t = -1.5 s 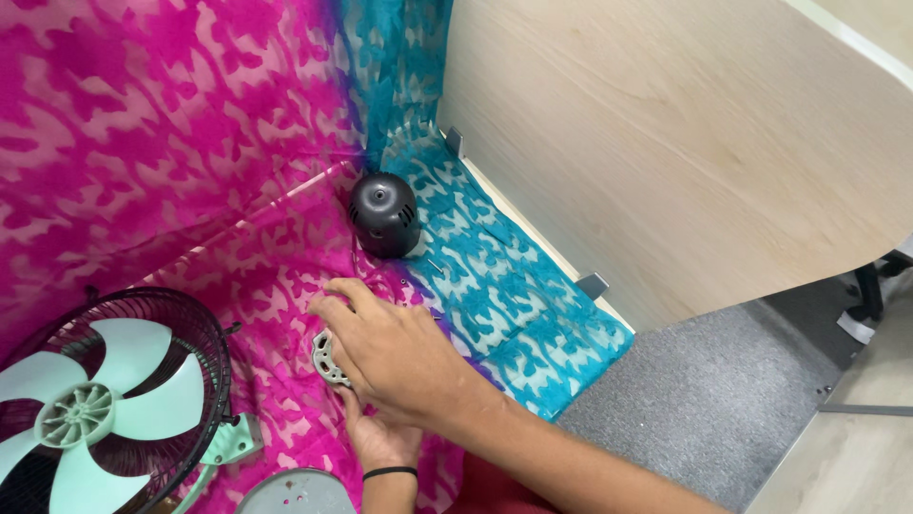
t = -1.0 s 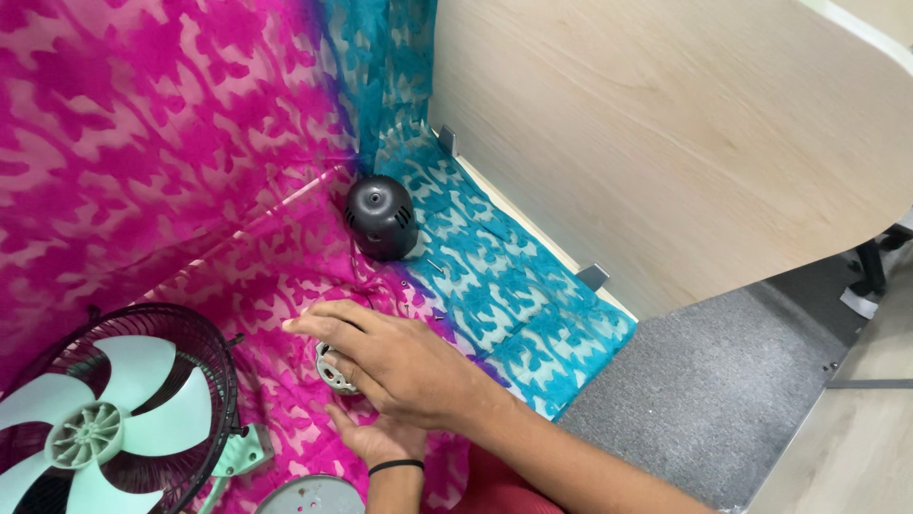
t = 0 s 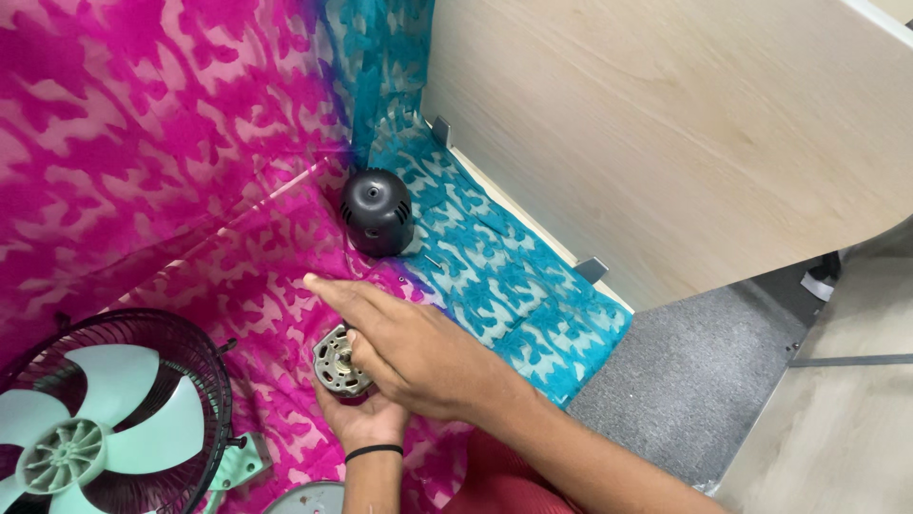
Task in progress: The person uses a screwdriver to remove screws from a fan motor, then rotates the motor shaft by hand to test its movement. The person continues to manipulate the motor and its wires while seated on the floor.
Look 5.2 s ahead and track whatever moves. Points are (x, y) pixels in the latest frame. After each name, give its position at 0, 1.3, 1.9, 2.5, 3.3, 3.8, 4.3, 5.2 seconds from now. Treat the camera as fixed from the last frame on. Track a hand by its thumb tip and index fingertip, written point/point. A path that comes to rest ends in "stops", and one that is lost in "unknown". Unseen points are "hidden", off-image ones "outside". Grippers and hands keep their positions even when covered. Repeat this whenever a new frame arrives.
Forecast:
black-handled screwdriver: hidden (404, 329) (390, 330) (390, 326) (387, 338) (385, 337) (381, 337) (374, 318)
left hand: (315, 370)/(345, 338) (293, 377)/(339, 339) (303, 385)/(344, 344) (306, 386)/(344, 344) (308, 386)/(337, 346) (309, 387)/(338, 348) (310, 388)/(341, 347) (328, 373)/(348, 336)
right hand: (353, 338)/(308, 272) (398, 321)/(394, 288) (383, 326)/(375, 288) (379, 319)/(371, 286) (381, 336)/(366, 302) (379, 338)/(365, 305) (369, 336)/(354, 301) (338, 350)/(337, 311)

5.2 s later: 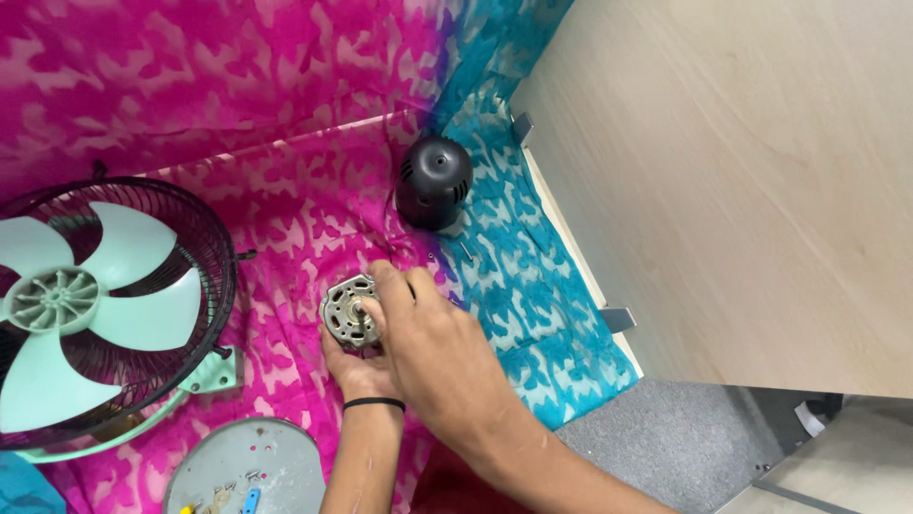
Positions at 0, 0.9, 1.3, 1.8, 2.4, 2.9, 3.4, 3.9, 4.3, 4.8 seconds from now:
silver metal fan motor with wires: (355, 311) (353, 315) (352, 316) (354, 317) (354, 318) (348, 316) (350, 319) (356, 316) (354, 316) (340, 298)
black-handled screwdriver: (411, 291) (409, 294) (409, 295) hidden hidden hidden hidden (395, 320) (387, 307) (471, 279)
left hand: (321, 323)/(353, 296) (316, 330)/(352, 310) (316, 326)/(357, 306) (320, 327)/(356, 308) (322, 324)/(357, 298) (315, 331)/(347, 306) (315, 331)/(345, 301) (320, 322)/(350, 300) (324, 322)/(356, 295) (305, 316)/(366, 315)
right hand: (366, 308)/(377, 269) (387, 282)/(432, 273) (417, 315)/(425, 283) (402, 325)/(395, 298) (396, 327)/(398, 303) (386, 303)/(423, 298) (383, 345)/(405, 328) (373, 304)/(405, 317) (370, 285)/(399, 305) (465, 271)/(472, 270)

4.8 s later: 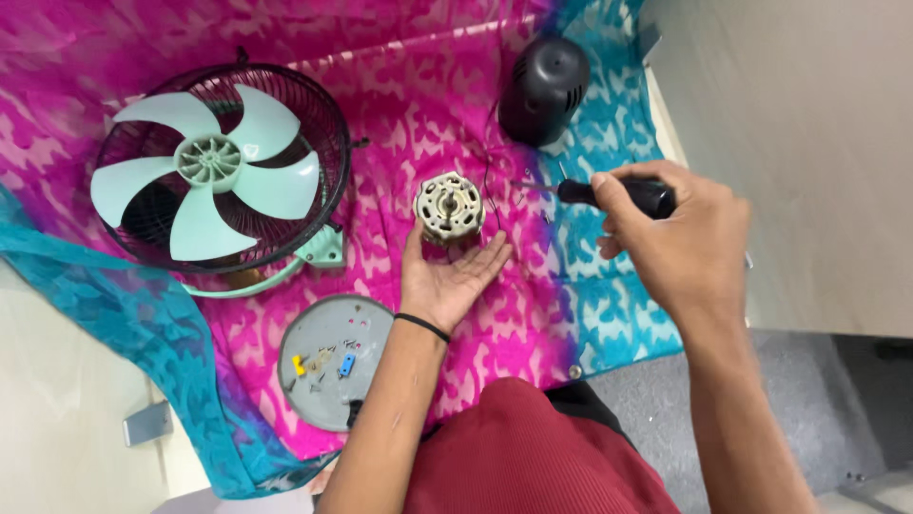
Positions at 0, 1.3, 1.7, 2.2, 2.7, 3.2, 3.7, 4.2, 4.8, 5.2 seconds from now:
silver metal fan motor with wires: (449, 208) (463, 210) (473, 224) (477, 223) (466, 230) (464, 228) (446, 259) (467, 232) (468, 235) (460, 239)
black-handled screwdriver: (602, 193) (517, 155) (521, 132) (541, 149) hidden hidden hidden (509, 119) (514, 118) (521, 122)
left hand: (416, 218)/(470, 230) (494, 214)/(461, 190) (491, 234)/(488, 197) (499, 236)/(490, 192) (489, 231)/(492, 185) (488, 232)/(473, 186) (486, 222)/(475, 188) (503, 242)/(467, 199) (490, 247)/(497, 207) (486, 245)/(489, 195)
right hand: (599, 181)/(603, 185) (500, 154)/(528, 144) (496, 123)/(521, 114) (525, 121)/(547, 147) (499, 110)/(495, 95) (485, 118)/(496, 72) (450, 89)/(478, 125) (482, 103)/(488, 84) (489, 103)/(507, 109) (499, 92)/(517, 97)

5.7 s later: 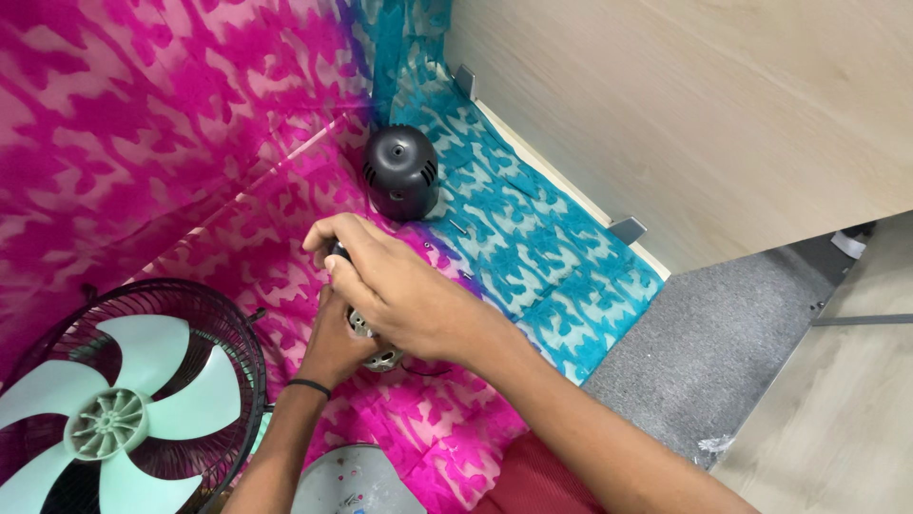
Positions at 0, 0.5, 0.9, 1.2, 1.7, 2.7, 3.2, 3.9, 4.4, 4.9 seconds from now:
silver metal fan motor with wires: (372, 338) (377, 335) (381, 354) (379, 356) (376, 333) stops
black-handled screwdriver: (338, 253) (349, 261) (332, 255) (318, 250) (358, 228) hidden hidden hidden hidden hidden
left hand: (403, 330)/(376, 277) (408, 330)/(378, 273) (405, 311)/(383, 269) (407, 313)/(380, 271) (404, 329)/(373, 284) stops
right hand: (332, 266)/(317, 250) (296, 262)/(338, 248) (281, 265)/(270, 244) (313, 262)/(307, 228) (311, 245)/(338, 244) (302, 253)/(291, 210) (312, 253)/(307, 209) (317, 254)/(305, 202) (316, 239)/(343, 229) (304, 267)/(327, 245)

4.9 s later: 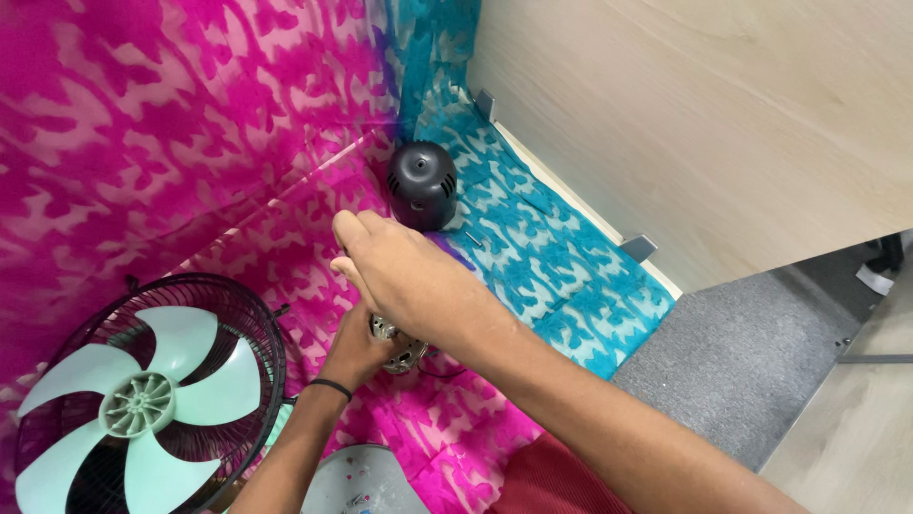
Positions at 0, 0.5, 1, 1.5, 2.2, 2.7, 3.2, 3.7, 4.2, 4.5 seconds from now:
silver metal fan motor with wires: (395, 341) (398, 343) (395, 335) (400, 334) (405, 335) (407, 335) (401, 329) (410, 335) stops
black-handled screwdriver: hidden (335, 273) (366, 244) (367, 262) (365, 244) (383, 263) (398, 279) (399, 279) (397, 282) (409, 279)
left hand: (418, 336)/(398, 301) (419, 336)/(410, 305) (417, 333)/(394, 285) (422, 344)/(413, 303) (427, 342)/(421, 310) (431, 338)/(425, 308) (423, 332)/(415, 297) (438, 349)/(413, 300) (436, 352)/(420, 306) (444, 352)/(424, 309)
right hand: (336, 268)/(358, 250) (327, 294)/(328, 271) (344, 245)/(378, 231) (346, 273)/(358, 247) (334, 237)/(375, 234) (384, 282)/(383, 271) (394, 261)/(415, 261) (419, 271)/(397, 279) (407, 275)/(403, 277) (415, 262)/(433, 267)

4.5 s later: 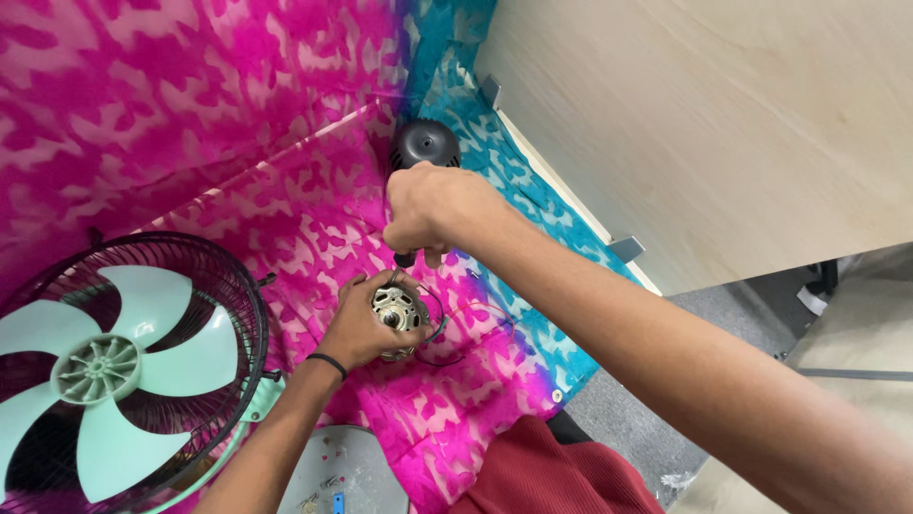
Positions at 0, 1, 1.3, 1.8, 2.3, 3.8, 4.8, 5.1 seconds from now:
silver metal fan motor with wires: (397, 316) (404, 316) (405, 316) (407, 316) (407, 318) (390, 296) (412, 279) (419, 277)
black-handled screwdriver: (405, 257) (420, 250) (402, 269) (403, 260) (408, 270) (535, 263) (593, 234) (605, 223)
left hand: (429, 337)/(410, 292) (429, 342)/(412, 273) (429, 344)/(415, 281) (431, 343)/(420, 281) (433, 342)/(417, 279) (418, 289)/(356, 279) (441, 301)/(393, 251) (447, 283)/(412, 235)
right hand: (414, 240)/(431, 248) (420, 245)/(438, 253) (406, 253)/(414, 246) (420, 259)/(424, 240) (415, 257)/(430, 253) (523, 265)/(529, 243) (584, 241)/(614, 181) (604, 217)/(650, 160)

